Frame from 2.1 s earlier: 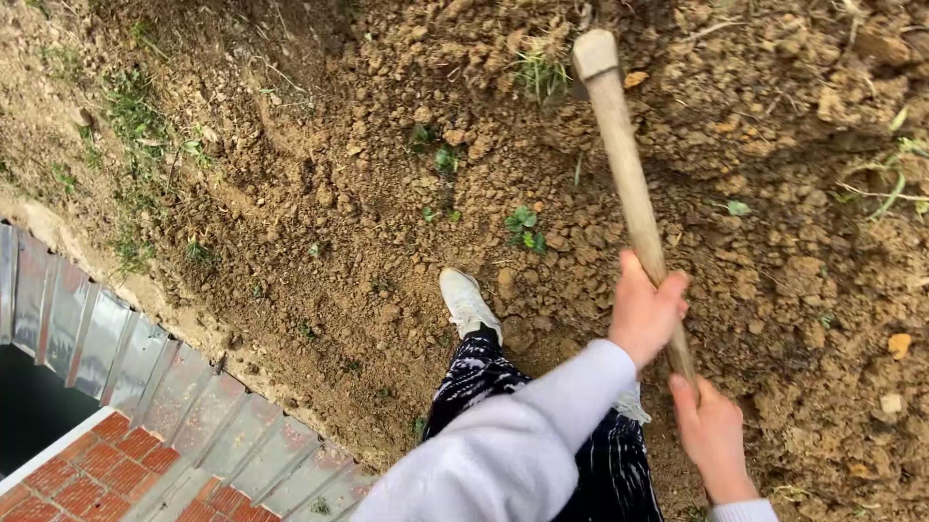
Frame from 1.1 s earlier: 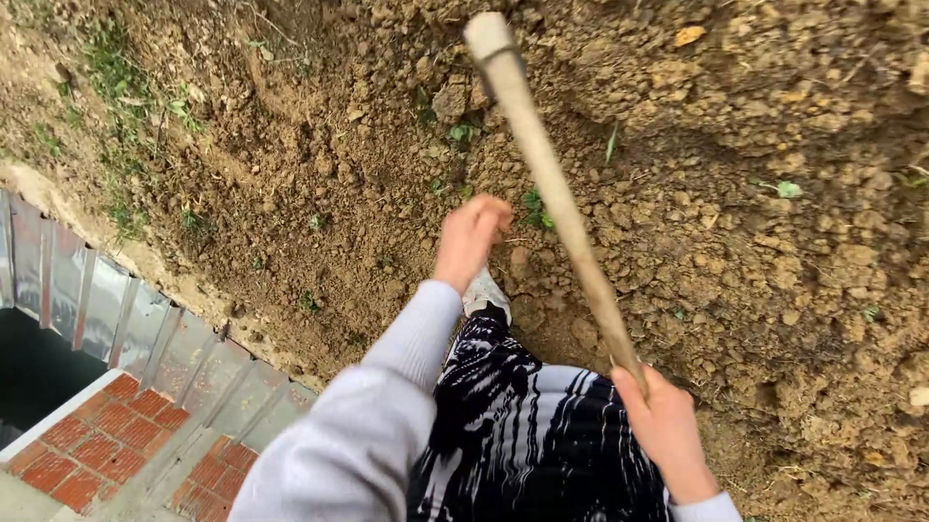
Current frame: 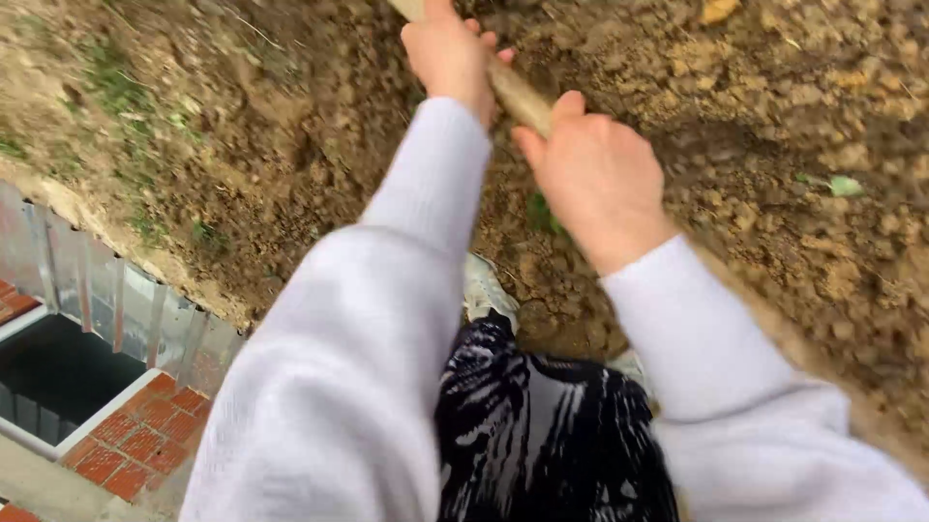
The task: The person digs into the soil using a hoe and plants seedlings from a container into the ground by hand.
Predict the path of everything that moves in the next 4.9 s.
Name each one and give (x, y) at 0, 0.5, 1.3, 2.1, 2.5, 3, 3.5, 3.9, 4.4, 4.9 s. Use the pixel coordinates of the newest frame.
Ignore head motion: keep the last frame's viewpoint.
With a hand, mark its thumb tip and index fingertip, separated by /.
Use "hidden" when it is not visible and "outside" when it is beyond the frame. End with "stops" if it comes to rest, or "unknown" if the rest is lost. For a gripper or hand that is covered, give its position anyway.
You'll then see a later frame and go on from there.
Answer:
wooden-handled hoe: (525, 104) (764, 253) (797, 296) (665, 195) outside (751, 282) outside outside (905, 371) outside
left hand: outside/(450, 5) (814, 278)/(783, 280) (848, 317)/(819, 312) (633, 116)/(616, 112) outside (713, 191)/(673, 183) outside outside outside/(906, 383) outside
right hand: (516, 133)/(564, 144) (815, 434)/(874, 487) (819, 451)/(846, 502) (706, 272)/(737, 292) unknown

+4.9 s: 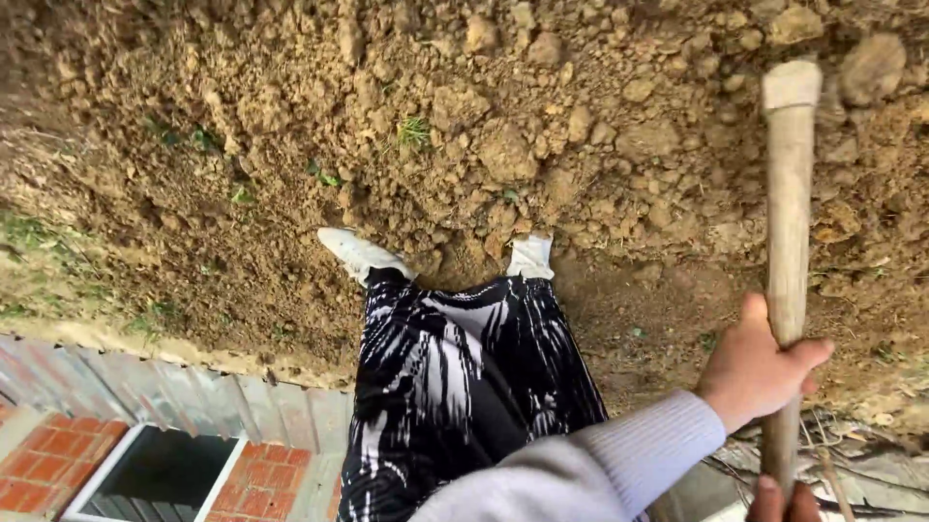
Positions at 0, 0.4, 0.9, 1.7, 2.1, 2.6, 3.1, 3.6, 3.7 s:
wooden-handled hoe: (787, 268) (665, 224) (568, 182) (336, 264) (282, 291) (223, 271) (156, 275) (293, 299) (262, 303)
left hand: (829, 343)/(791, 329) (696, 319)/(669, 301) (554, 294)/(575, 286) (309, 306)/(340, 294) (248, 293)/(267, 281) (230, 262)/(241, 256) (139, 269)/(147, 257) (296, 304)/(304, 299) (265, 308)/(272, 299)

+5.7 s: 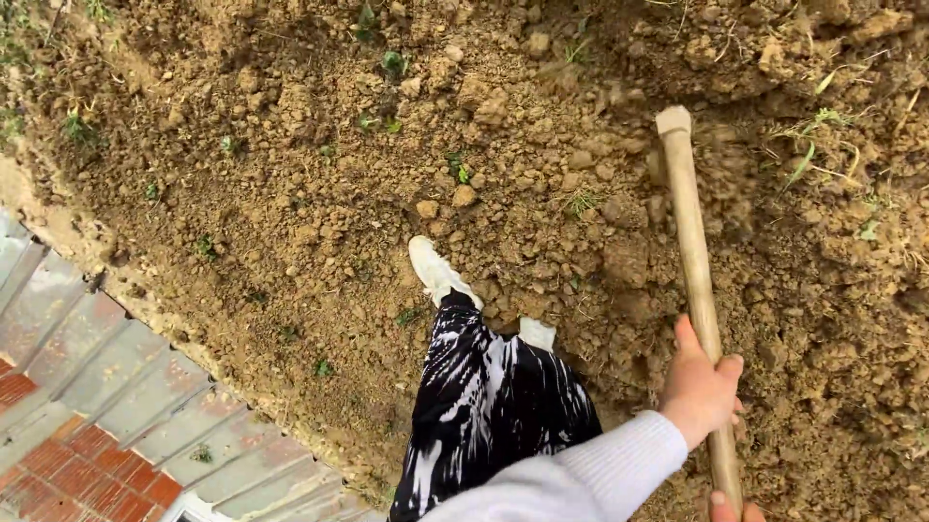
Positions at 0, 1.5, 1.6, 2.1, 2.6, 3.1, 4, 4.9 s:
wooden-handled hoe: (700, 290) (738, 335) (678, 246) (569, 286) (608, 305) (631, 219) (638, 316) (660, 263)
left hand: (735, 357)/(689, 315) (805, 429)/(772, 405) (733, 292)/(710, 283) (575, 256)/(549, 246) (630, 323)/(606, 319) (483, 188)/(471, 164) (496, 222)/(464, 208) (643, 187)/(618, 182)
right hand: (702, 466)/(711, 497) (718, 491)/(707, 521) (712, 469)/(694, 499) (608, 395)/(597, 437) (645, 466)/(637, 438) (626, 245)/(622, 257) (630, 360)/(620, 376) (664, 315)/(691, 331)

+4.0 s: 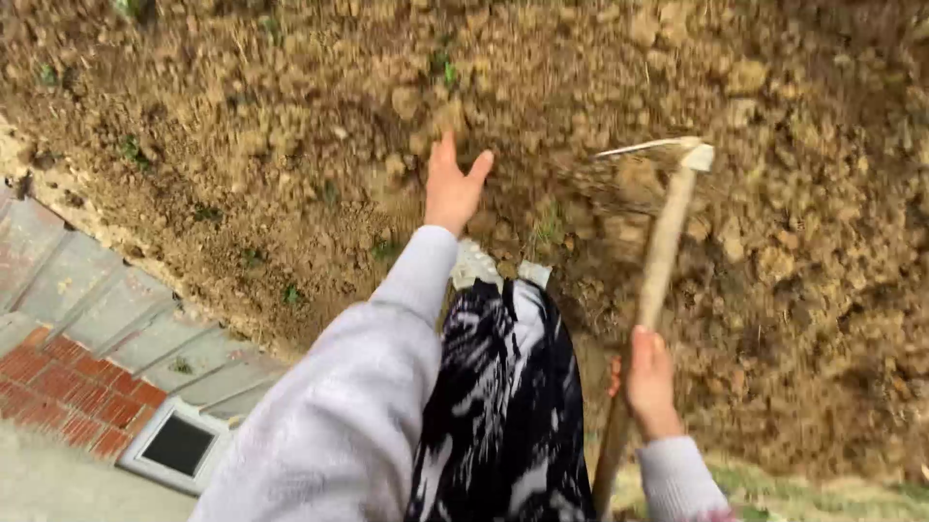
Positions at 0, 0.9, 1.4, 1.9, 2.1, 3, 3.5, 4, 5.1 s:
wooden-handled hoe: (656, 276) (711, 220) (741, 361) (801, 426) (810, 332) (674, 306) (612, 380) (670, 425) (777, 449)
left hand: (493, 152)/(450, 131) (706, 111)/(668, 103) (772, 366)/(753, 351) (843, 469)/(805, 431) (852, 364)/(804, 312) (702, 324)/(669, 268) (627, 387)/(590, 341) (676, 410)/(633, 371) (802, 484)/(783, 476)
right hand: (641, 327)/(627, 343) (706, 289)/(736, 308) (739, 512)/(747, 501) outside (770, 478)/(750, 513) (652, 431)/(622, 462) (627, 498)/outside outside unknown

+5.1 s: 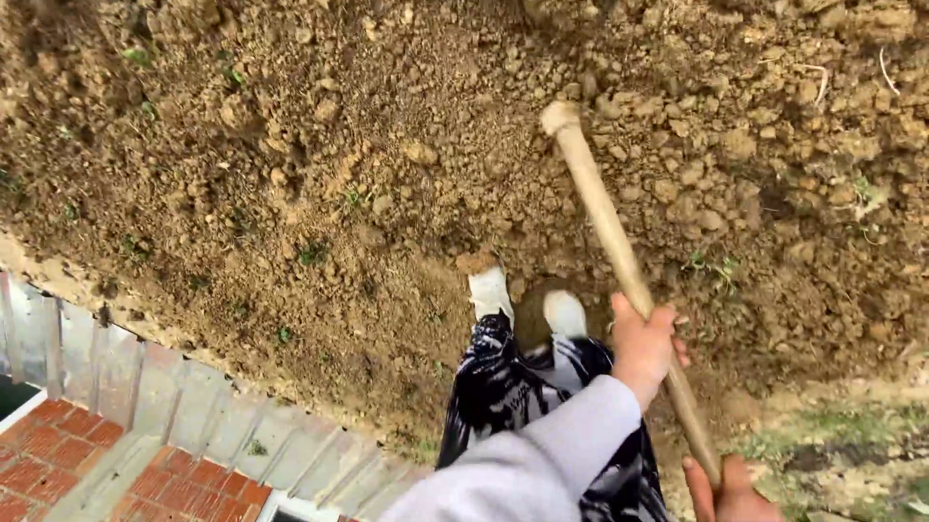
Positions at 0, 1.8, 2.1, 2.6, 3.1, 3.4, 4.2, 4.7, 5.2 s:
wooden-handled hoe: (631, 283) (787, 344) (726, 252) (906, 384) (906, 413) (715, 321) (639, 297) (571, 333) (538, 328)
left hand: (669, 309)/(648, 309) (816, 306)/(780, 301) (695, 185)/(667, 183) (903, 351)/(873, 337) outside (715, 274)/(682, 260) (653, 299)/(626, 281) (581, 325)/(557, 307) (545, 323)/(528, 307)

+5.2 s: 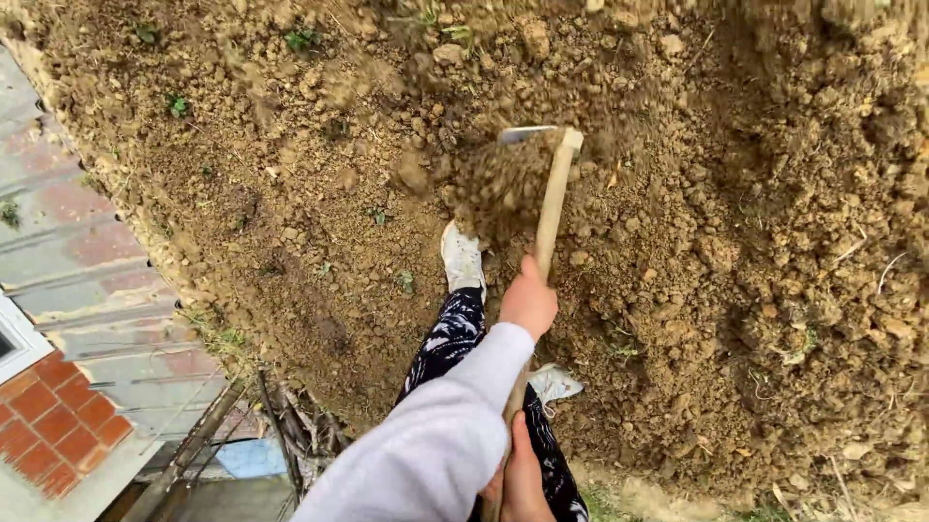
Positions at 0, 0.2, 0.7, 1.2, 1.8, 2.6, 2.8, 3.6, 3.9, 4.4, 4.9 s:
wooden-handled hoe: (534, 290) (541, 230) (519, 229) (514, 163) (486, 198) (540, 307) (528, 258) (535, 190) (562, 302) (594, 463) (638, 432)
left hand: (550, 289)/(538, 266) (555, 231)/(541, 196) (532, 223)/(508, 185) (525, 167)/(497, 125) (504, 198)/(470, 159) (555, 327)/(522, 282) (546, 288)/(508, 241) (558, 185)/(526, 139) (574, 245)/(559, 219) (593, 420)/(582, 398) (676, 380)/(653, 320)
right hand: (521, 413)/(497, 444) (530, 362)/(494, 389) (516, 349)/(490, 383) (504, 254)/(484, 286) (486, 274)/(473, 314) (544, 408)/(529, 442) (533, 378)/(516, 414) (521, 280)/(496, 302) (555, 386)/(536, 383) outside (617, 491)/(603, 488)

